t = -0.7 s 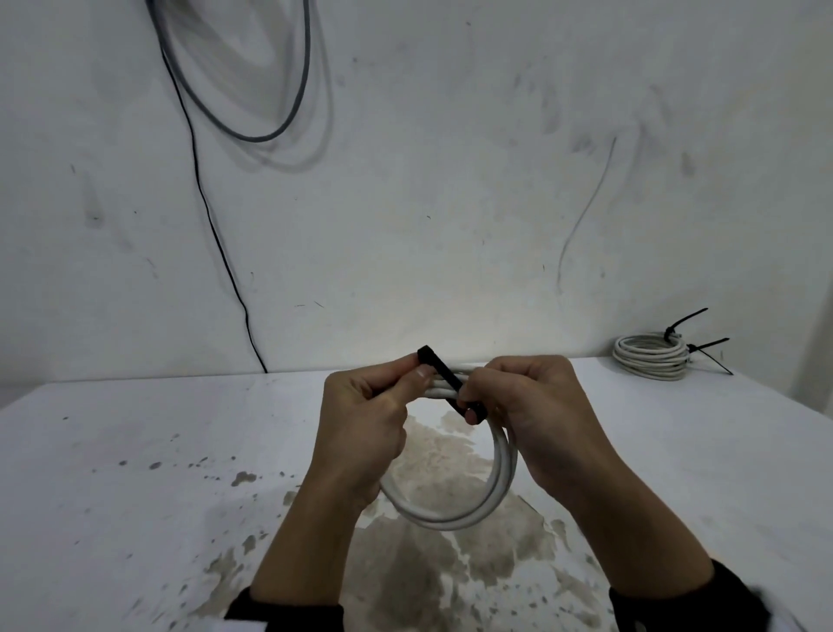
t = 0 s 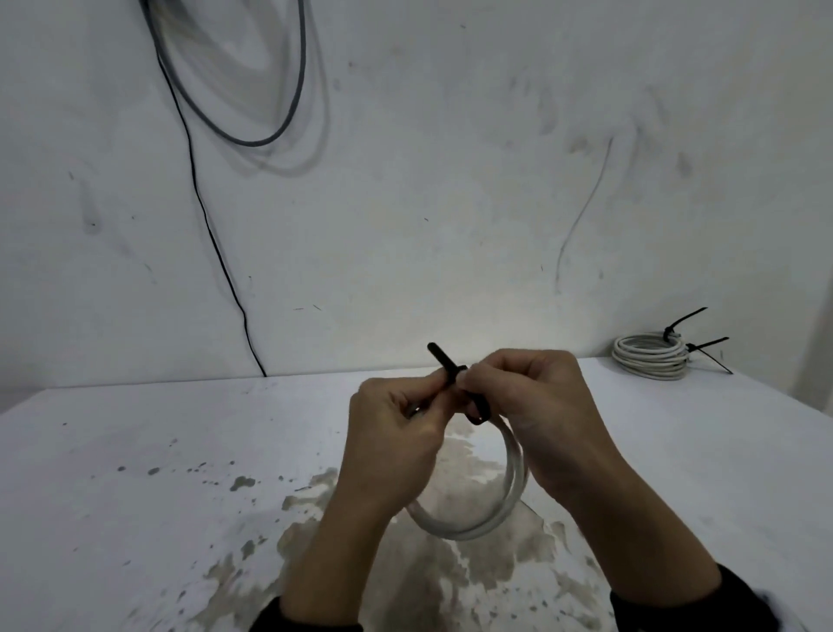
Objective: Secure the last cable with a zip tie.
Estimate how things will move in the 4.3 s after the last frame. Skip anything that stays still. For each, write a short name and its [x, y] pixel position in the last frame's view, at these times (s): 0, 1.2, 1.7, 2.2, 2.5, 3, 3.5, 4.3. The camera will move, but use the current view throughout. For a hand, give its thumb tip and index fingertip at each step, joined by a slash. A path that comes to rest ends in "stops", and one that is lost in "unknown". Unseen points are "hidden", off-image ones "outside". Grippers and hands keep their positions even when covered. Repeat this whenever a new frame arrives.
coiled white cable: [458, 461] [461, 459] [477, 478] [469, 489] [469, 475] [496, 512] [482, 519] [406, 424]
black zip tie: [458, 378] [482, 390] [496, 423] [477, 392] [478, 376] [517, 375] [523, 395] [403, 308]
left hand: [467, 378]/[488, 383] [474, 377]/[493, 381] [484, 399]/[507, 381] [465, 401]/[485, 380] [450, 383]/[475, 373] [481, 402]/[516, 401] [507, 430]/[524, 445] [386, 331]/[402, 331]
right hand: [459, 379]/[461, 402] [471, 370]/[469, 404] [484, 386]/[489, 388] [474, 345]/[471, 353] [486, 347]/[490, 358] [531, 324]/[536, 329] [529, 348]/[533, 348] [433, 374]/[425, 356]

